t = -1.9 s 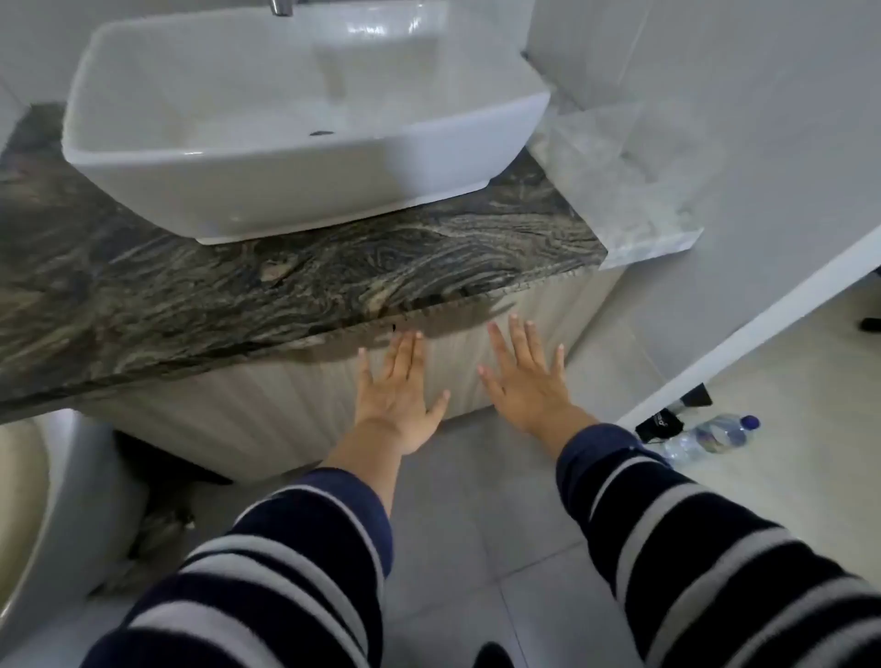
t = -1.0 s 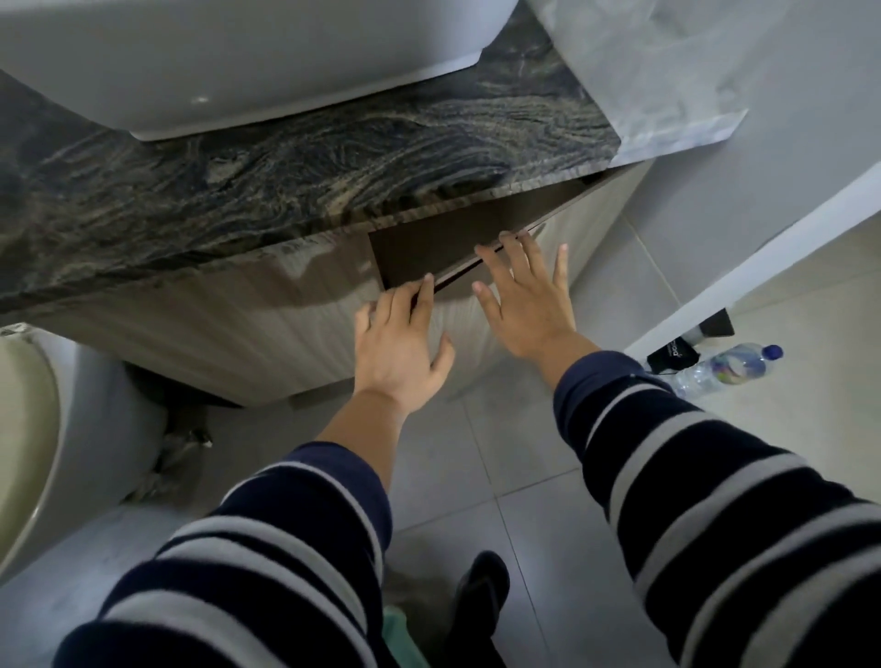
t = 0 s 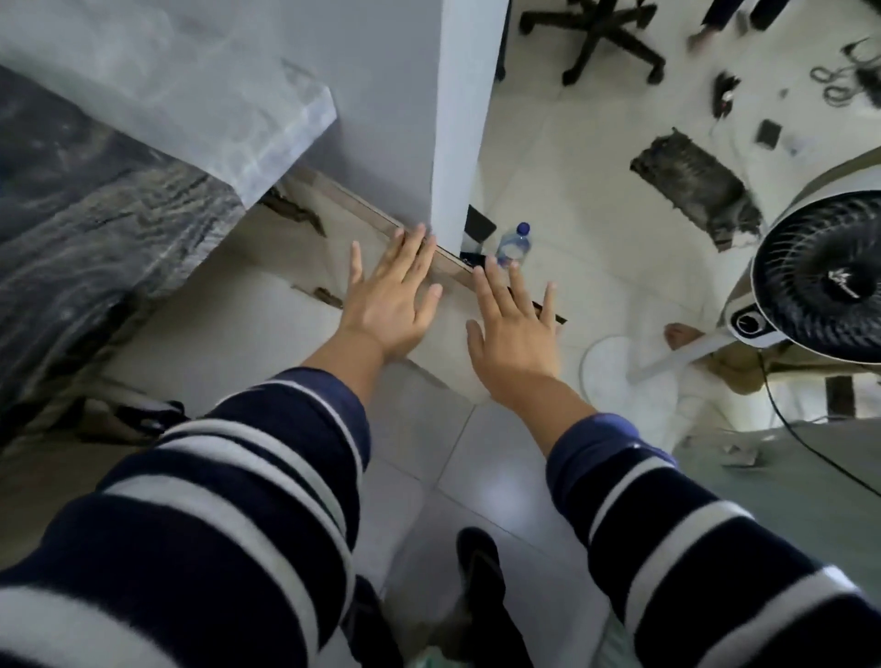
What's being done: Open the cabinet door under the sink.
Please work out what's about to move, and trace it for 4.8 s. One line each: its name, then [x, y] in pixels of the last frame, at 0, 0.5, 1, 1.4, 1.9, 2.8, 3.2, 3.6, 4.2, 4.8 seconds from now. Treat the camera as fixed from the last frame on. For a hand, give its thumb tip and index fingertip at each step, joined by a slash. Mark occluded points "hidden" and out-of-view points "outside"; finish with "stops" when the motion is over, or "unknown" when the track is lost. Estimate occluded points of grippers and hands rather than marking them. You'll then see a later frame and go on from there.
right wooden cabinet door: [420, 303] [442, 265] [362, 257] stops
left wooden cabinet door: [55, 482] [55, 482] [55, 482] [55, 482] outside outside outside outside outside outside
left hand: [435, 282]/[429, 233] [460, 260]/[439, 207] [222, 398]/[156, 360] [64, 538]/outside [34, 528]/outside outside outside outside outside outside
right hand: [476, 315]/[484, 262] [492, 282]/[509, 221] [303, 344]/[278, 283] [128, 473]/[71, 425] [112, 477]/[27, 459] [227, 597]/outside outside outside outside [107, 651]/[26, 648]

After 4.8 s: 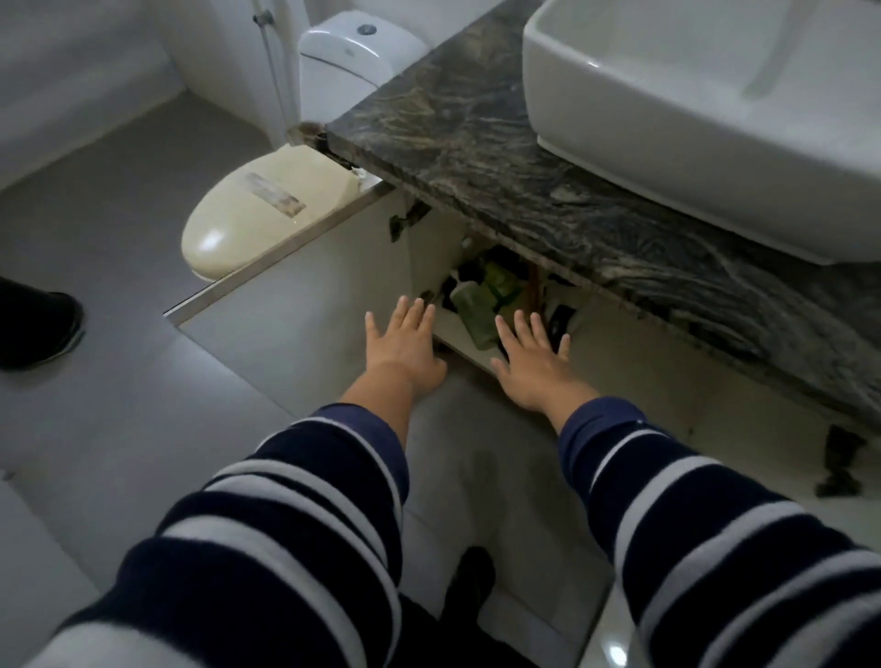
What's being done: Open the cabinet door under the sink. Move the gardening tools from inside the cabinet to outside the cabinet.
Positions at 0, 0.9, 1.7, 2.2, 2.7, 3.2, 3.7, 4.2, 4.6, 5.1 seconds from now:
wooden-handled hand rake: [534, 289] [534, 289] [530, 291] [519, 281] [510, 268] [480, 271] [475, 383] [529, 484] [596, 479] [617, 482]
wooden-handled trowel: hidden hidden [542, 309] [534, 316] [555, 286] [518, 316] [508, 425] [550, 565] [591, 539] [616, 520]
left hand: [440, 356]/[432, 299] [484, 302]/[500, 268] [542, 315]/[536, 320] [529, 309]/[525, 317] [504, 292]/[502, 295] [472, 301]/[473, 304] [479, 382]/[476, 385] [558, 486]/[569, 471] [622, 489]/[631, 473] [639, 490]/[646, 477]
right hand: [494, 356]/[499, 316] [513, 334]/[538, 313] [548, 357]/[551, 348] [529, 329]/[531, 335] [550, 313]/[559, 309] [516, 319]/[521, 334] [530, 435]/[535, 432] [565, 542]/[592, 540] [615, 536]/[640, 543] [645, 517]/[666, 525]

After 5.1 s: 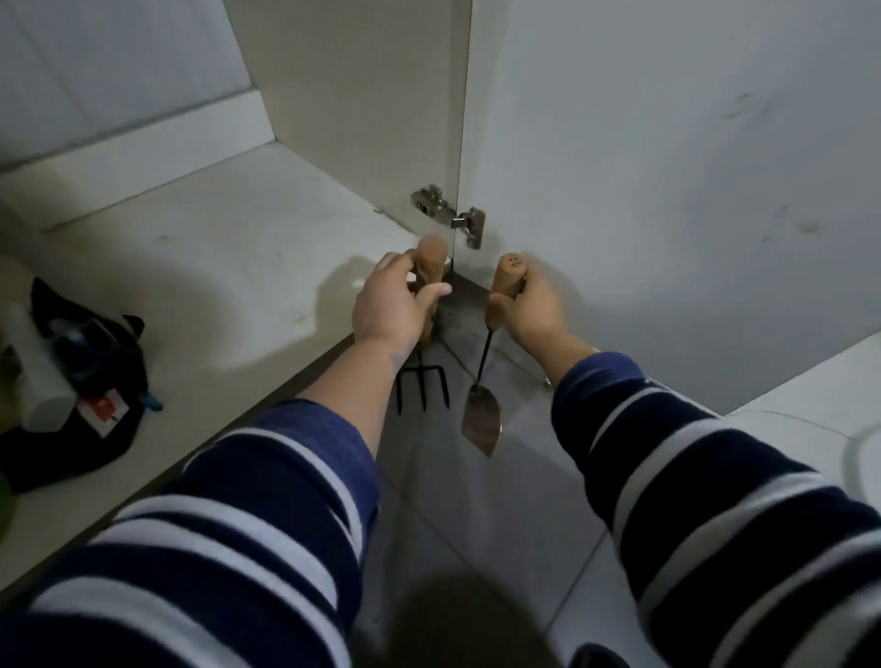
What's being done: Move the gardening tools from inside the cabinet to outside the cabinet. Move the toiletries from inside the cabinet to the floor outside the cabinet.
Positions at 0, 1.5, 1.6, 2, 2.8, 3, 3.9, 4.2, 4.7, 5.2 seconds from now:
wooden-handled trowel: [489, 344] [511, 330] stops
large pump bottle of green soap: hidden outside outside outside [105, 399] [304, 363] [583, 416] [582, 420] [600, 452] [604, 434]
left hand: [448, 279]/[428, 264] outside outside outside [66, 421]/outside [356, 408]/[244, 324] [618, 457]/[569, 389] [612, 464]/[562, 390] [525, 447]/[483, 371] [35, 497]/outside
right hand: [491, 293]/[504, 270] outside outside outside [24, 597]/[165, 401] [257, 528]/[351, 379] [567, 446]/[601, 420] [566, 452]/[598, 424] [577, 519]/[606, 446] [195, 498]/[216, 405]

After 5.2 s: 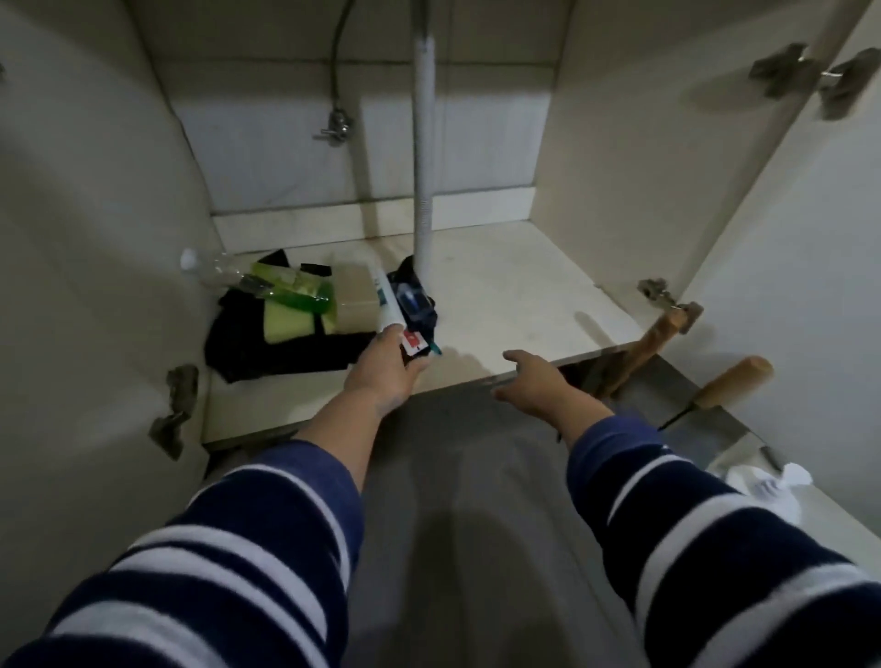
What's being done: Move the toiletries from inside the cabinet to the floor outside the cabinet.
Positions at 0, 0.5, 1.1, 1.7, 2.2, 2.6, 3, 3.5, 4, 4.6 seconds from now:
square pump bottle of beige soap: [354, 296] [347, 283] [350, 281] [340, 270] [540, 321] [744, 469] [778, 574] [743, 596] [712, 604] [746, 576]
small blue pump bottle: [413, 300] [406, 298] [409, 299] [408, 273] [622, 353] [835, 553] [836, 645] [825, 648] [823, 656] [824, 626]
left hand: [426, 355]/[401, 331] [368, 296]/[335, 296] [380, 294]/[340, 295] [372, 299]/[324, 281] [569, 369]/[506, 325] [768, 534]/[712, 464] [780, 630]/[740, 556] [743, 647]/[711, 580] [723, 657]/[674, 589] [751, 620]/[709, 561]
right hand: [492, 392]/[506, 352] [401, 315]/[417, 302] [411, 311]/[424, 307] [398, 294]/[421, 273] [599, 369]/[638, 344] [804, 551]/[849, 541] [797, 634]/[848, 633] [795, 643]/[837, 645] [789, 643]/[831, 652] [785, 608]/[844, 640]

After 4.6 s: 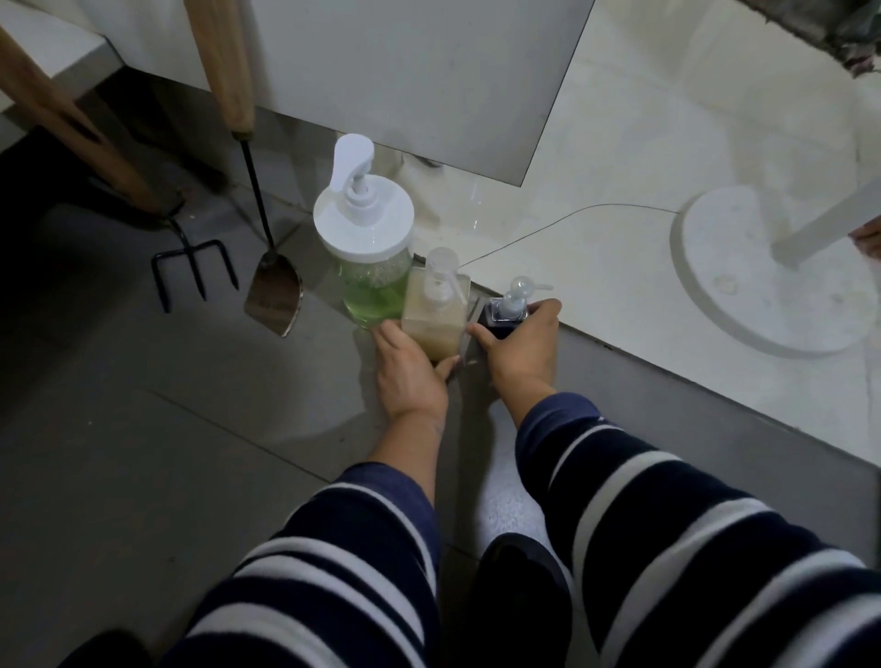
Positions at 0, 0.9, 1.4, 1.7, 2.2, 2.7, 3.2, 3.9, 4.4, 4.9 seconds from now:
clear capped bottle with green label: hidden hidden hidden hidden hidden hidden outside [46, 276] [70, 312] outside
white Zinc shampoo bottle: outside outside outside outside outside hidden outside [188, 274] [165, 294] [119, 297]
left hand: [456, 355]/[398, 328] outside unknown
right hand: [474, 322]/[526, 311] outside outside outside outside unknown

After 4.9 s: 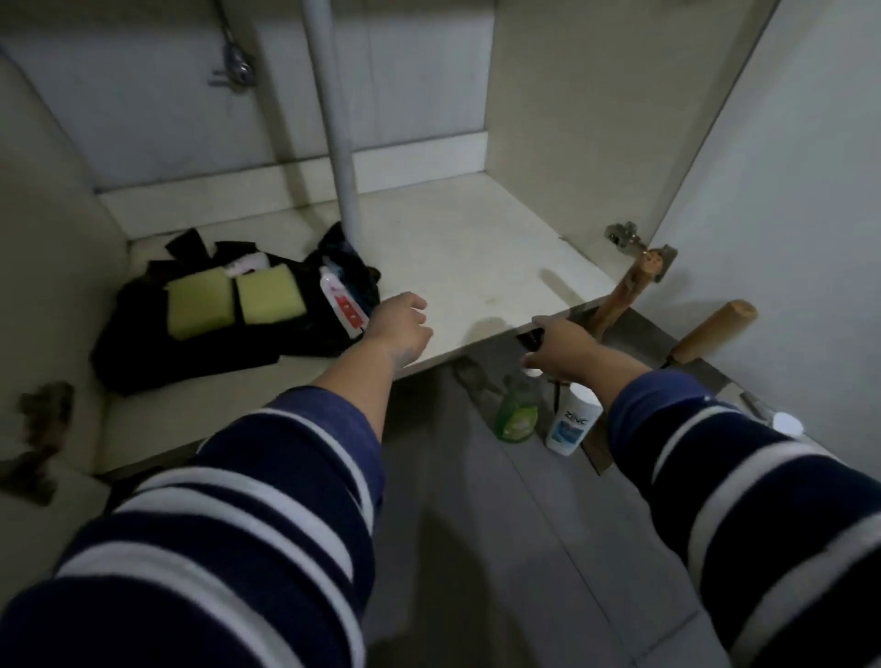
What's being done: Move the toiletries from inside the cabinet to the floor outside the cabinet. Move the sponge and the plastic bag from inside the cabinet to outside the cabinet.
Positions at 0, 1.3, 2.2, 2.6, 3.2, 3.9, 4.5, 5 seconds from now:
red and white toothpaste tube: [343, 303] [308, 279] [596, 469] [611, 522] [601, 527] hidden hidden hidden
blue toothbrush: [361, 306] [338, 282] [650, 504] [647, 533] [638, 531] hidden hidden hidden
left hand: [427, 330]/[423, 313] [312, 305]/[320, 309] [579, 496]/[586, 492] [598, 540]/[597, 534] [588, 525]/[569, 522] [295, 372]/[281, 361] [206, 309]/[183, 295] [210, 307]/[183, 302]
right hand: [518, 361]/[532, 321] [360, 311]/[363, 312] [618, 581]/[630, 586] [639, 592]/[646, 607] [640, 578]/[637, 581] [416, 381]/[414, 380] [234, 311]/[256, 286] [245, 304]/[263, 288]

